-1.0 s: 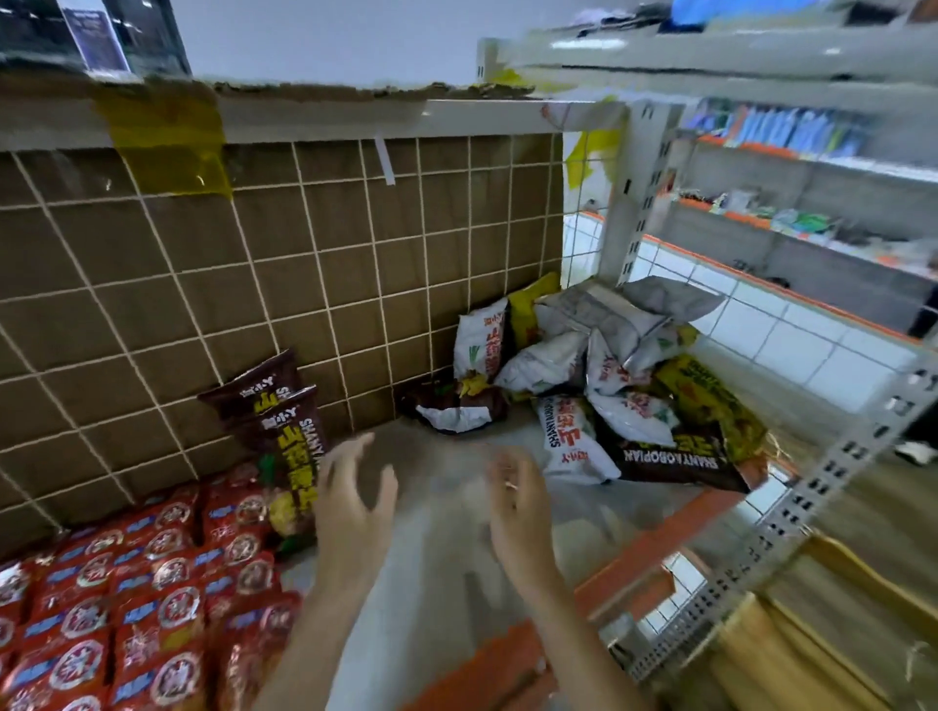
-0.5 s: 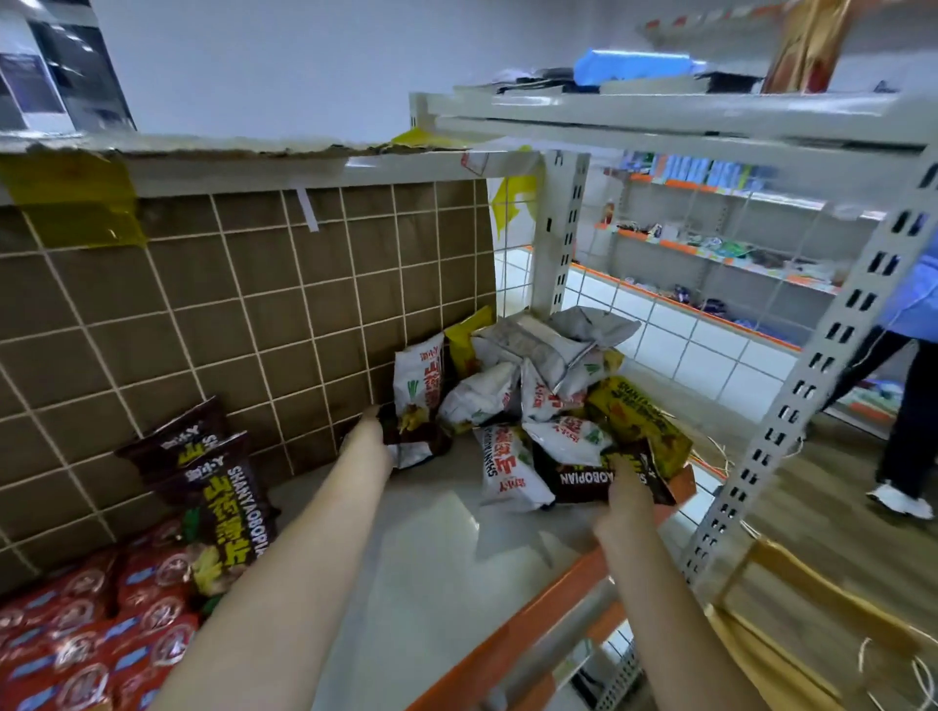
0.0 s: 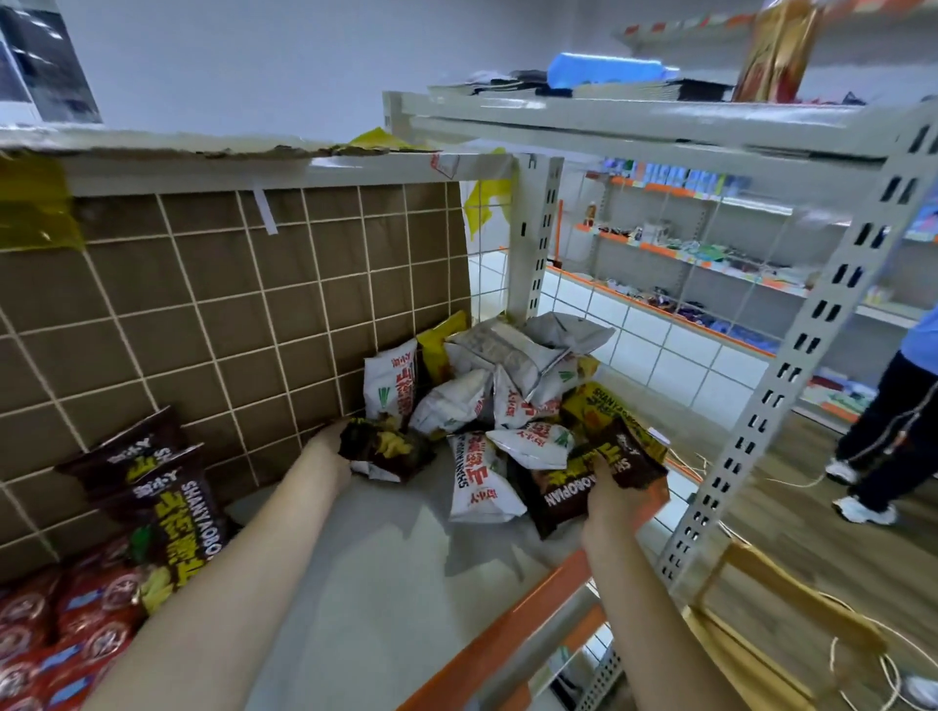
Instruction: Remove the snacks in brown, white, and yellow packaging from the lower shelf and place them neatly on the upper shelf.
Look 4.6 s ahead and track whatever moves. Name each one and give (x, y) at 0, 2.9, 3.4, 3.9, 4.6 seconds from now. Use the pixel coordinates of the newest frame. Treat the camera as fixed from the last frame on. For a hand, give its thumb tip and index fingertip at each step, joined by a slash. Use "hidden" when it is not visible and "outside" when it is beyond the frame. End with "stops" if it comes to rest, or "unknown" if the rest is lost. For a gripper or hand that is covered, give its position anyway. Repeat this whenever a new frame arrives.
brown snack bag: (384, 447) (171, 529) stops
brown snack bag: (586, 476) (209, 670) (190, 657) (174, 677) (213, 638)
right hand: (596, 455)/(631, 464) (241, 471)/(224, 479) unknown

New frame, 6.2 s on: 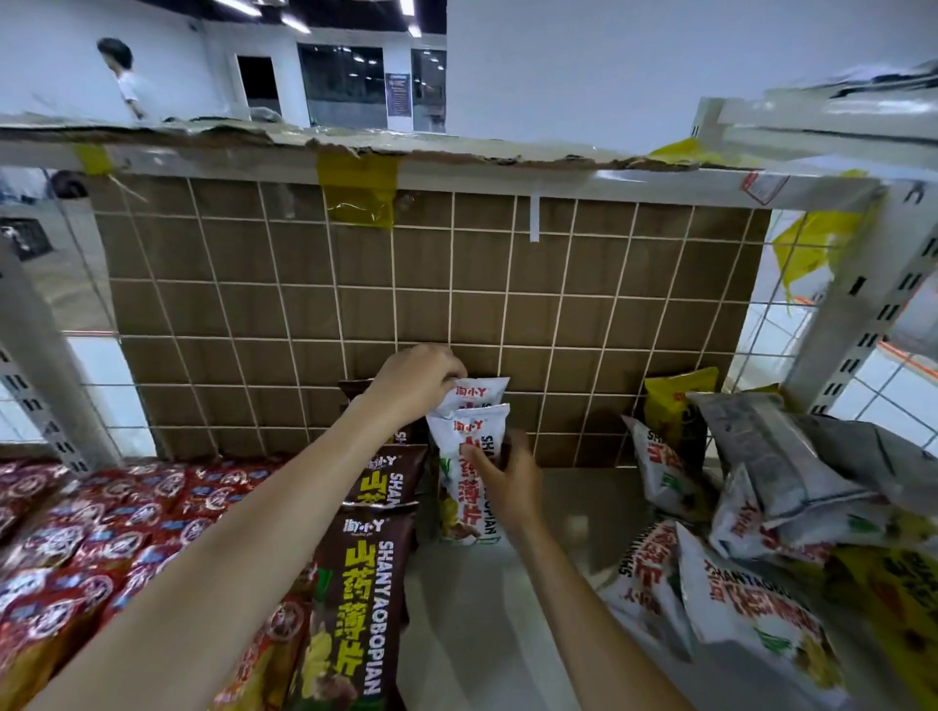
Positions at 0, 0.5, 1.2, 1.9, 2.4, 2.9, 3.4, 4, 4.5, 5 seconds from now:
white snack bag: (469, 472) (452, 457) (459, 458) (454, 417) stops
white snack bag: (652, 586) (652, 586) (652, 586) (653, 573) (621, 538) (625, 539) (622, 501) (486, 517) (459, 470) (456, 460)
white snack bag: (755, 616) (755, 616) (755, 616) (748, 609) (729, 622) (720, 641) (730, 673) (603, 579) (496, 583) (458, 569)
left hand: (459, 373)/(465, 370) (442, 369)/(449, 370) (443, 386)/(449, 367) (669, 625)/(598, 641) (583, 525)/(579, 532) (637, 546)/(637, 576) (613, 468)/(583, 478) (492, 488)/(481, 483) (438, 463)/(465, 466) (449, 570)/(392, 519)
right hand: (463, 441)/(481, 432) (451, 436)/(469, 422) (446, 445)/(476, 433) (810, 602)/(791, 575) (738, 618)/(731, 581) (718, 645)/(720, 583) (725, 687)/(738, 632) (603, 577)/(607, 549) (486, 584)/(505, 559) (440, 571)/(464, 533)

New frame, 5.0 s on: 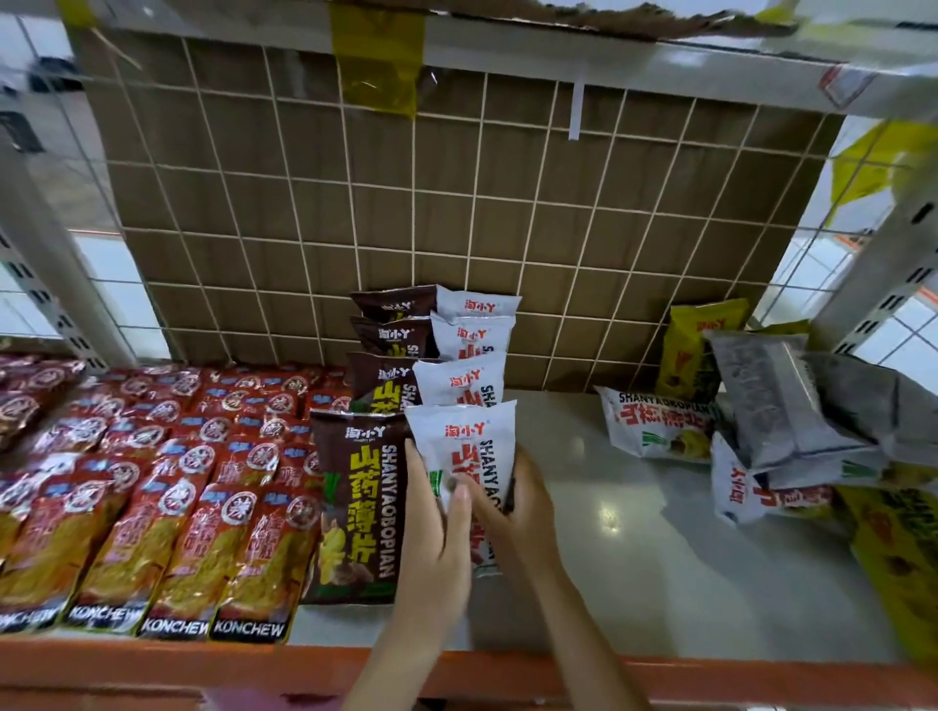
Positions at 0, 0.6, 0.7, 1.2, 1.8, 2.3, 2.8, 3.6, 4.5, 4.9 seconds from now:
white snack bag: (469, 476) (464, 469) (464, 464) (465, 444) (483, 477) stops
white snack bag: (657, 425) (657, 425) (657, 425) (657, 425) (657, 425) (658, 406) (671, 402) (580, 353) (568, 319) (563, 319)
white snack bag: (765, 490) (765, 490) (765, 490) (765, 490) (765, 490) (773, 499) (799, 507) (685, 376) (570, 386) (553, 390)
left hand: (464, 474)/(408, 425) (492, 500)/(455, 436) (496, 498)/(457, 438) (501, 485)/(463, 434) (671, 513)/(665, 524) (647, 383)/(642, 404) (666, 385)/(650, 381) (594, 325)/(591, 320) (551, 303)/(555, 304) (536, 302)/(543, 301)
right hand: (453, 476)/(477, 444) (462, 465)/(483, 449) (465, 464)/(485, 447) (466, 450)/(487, 433) (807, 510)/(774, 487) (737, 491)/(721, 462) (748, 516)/(719, 457) (660, 348)/(667, 347) (548, 368)/(563, 357) (538, 376)/(560, 353)

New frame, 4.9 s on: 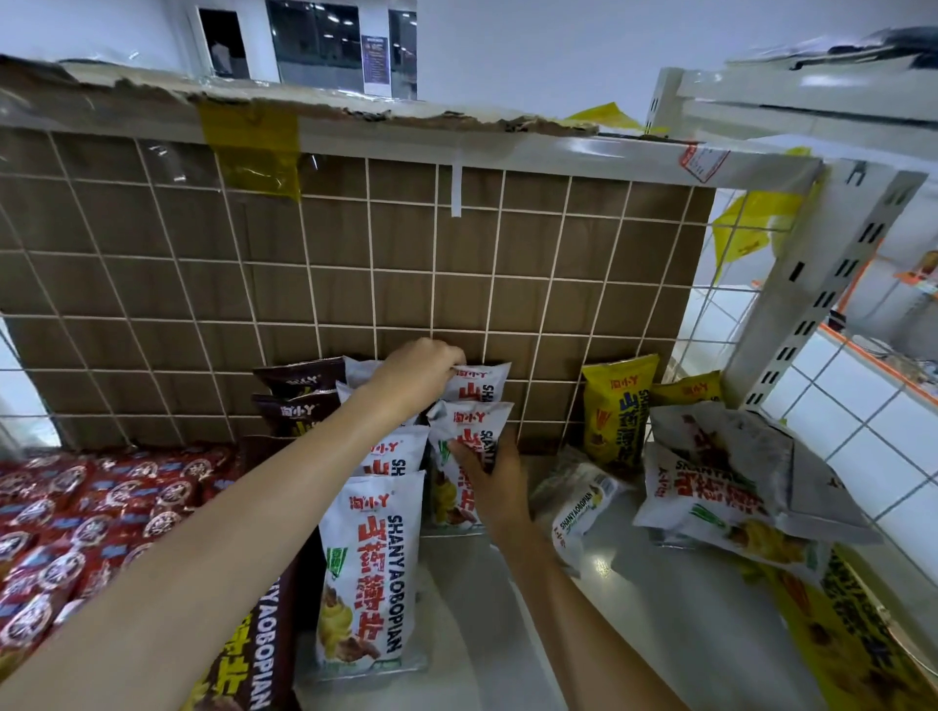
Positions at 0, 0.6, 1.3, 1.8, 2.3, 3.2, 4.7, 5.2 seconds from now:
white snack bag: (463, 462) (457, 462) (464, 420) stops
white snack bag: (576, 503) (576, 503) (591, 546) (548, 505) (579, 530) (501, 526) (466, 485) (452, 459)
white snack bag: (725, 513) (725, 513) (681, 499) (696, 506) (734, 514) (662, 521) (512, 587) (478, 559)
left hand: (450, 367)/(459, 366) (436, 373)/(455, 368) (610, 490)/(590, 460) (585, 493)/(562, 446) (598, 513)/(601, 493) (524, 541)/(542, 488) (445, 546)/(459, 539) (463, 601)/(439, 532)
right hand: (455, 444)/(480, 417) (441, 437)/(468, 424) (683, 500)/(673, 463) (715, 511)/(708, 473) (708, 522)/(712, 487) (630, 522)/(640, 489) (507, 560)/(510, 543) (463, 550)/(479, 521)

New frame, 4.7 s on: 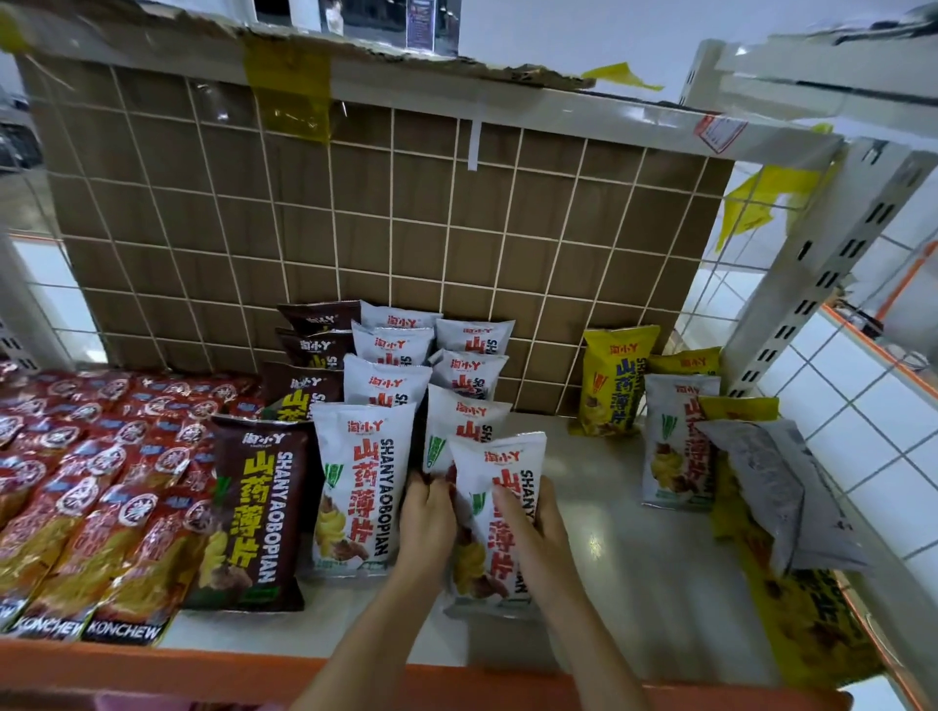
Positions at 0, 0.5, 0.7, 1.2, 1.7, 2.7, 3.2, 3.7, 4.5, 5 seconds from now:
white snack bag: (462, 425) (451, 396) stops
white snack bag: (495, 520) (463, 488) (460, 486) (452, 475) (443, 473) stops
white snack bag: (680, 440) (680, 440) (680, 440) (680, 440) (680, 440) (680, 440) (679, 404) (678, 427) (558, 441) (367, 536)
white snack bag: (788, 491) (788, 491) (788, 491) (788, 491) (788, 491) (788, 491) (753, 451) (767, 455) (701, 462) (478, 511)
left hand: (437, 476)/(451, 472) (446, 515)/(431, 456) (433, 500)/(413, 445) (428, 492)/(398, 442) (426, 490)/(395, 443) (487, 499)/(440, 436) (680, 433)/(656, 397) (704, 416)/(649, 415) (569, 413)/(570, 404) (392, 509)/(365, 474)
right hand: (490, 488)/(496, 477) (451, 473)/(470, 457) (448, 469)/(480, 439) (441, 456)/(476, 435) (431, 461)/(469, 437) (539, 468)/(578, 436) (761, 453)/(797, 425) (762, 467)/(802, 434) (705, 437)/(689, 429) (476, 499)/(511, 456)

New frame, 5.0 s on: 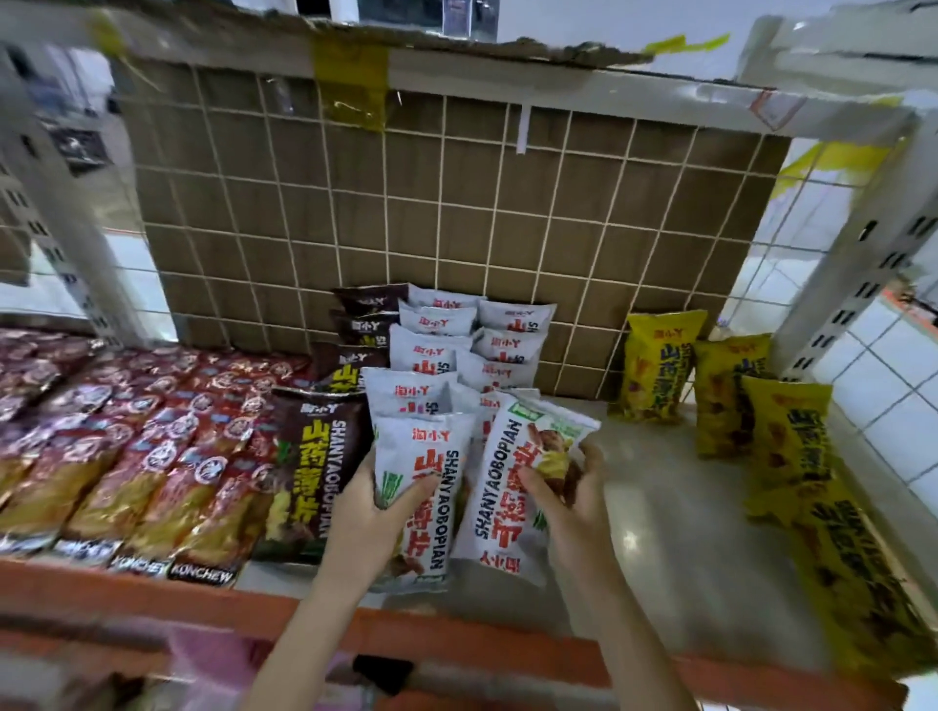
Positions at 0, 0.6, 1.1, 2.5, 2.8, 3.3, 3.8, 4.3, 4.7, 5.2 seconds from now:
white snack bag: (418, 498) (412, 504) (406, 500) (393, 493) (390, 489) (396, 471) stops
white snack bag: (520, 484) (531, 512) (544, 475) (479, 504) (476, 510) (492, 488) stops
yellow snack bag: (660, 365) (660, 365) (660, 365) (660, 365) (660, 365) (660, 365) (655, 365) (656, 369) (644, 378) (580, 368)
yellow snack bag: (728, 393) (728, 393) (728, 393) (728, 393) (728, 393) (728, 393) (723, 392) (711, 403) (704, 401) (674, 373)
left hand: (441, 476)/(415, 443) (430, 487)/(416, 458) (421, 470)/(402, 442) (433, 511)/(418, 440) (432, 503)/(417, 446) (636, 451)/(611, 375) (670, 350)/(612, 353) (673, 363)/(628, 357) (654, 372)/(635, 360) (587, 348)/(576, 343)
right hand: (519, 471)/(553, 432) (556, 490)/(497, 467) (545, 479)/(542, 448) (423, 528)/(470, 438) (429, 535)/(467, 443) (654, 452)/(698, 427) (739, 373)/(765, 362) (712, 383)/(734, 379) (683, 378)/(701, 370) (664, 355)/(700, 346)

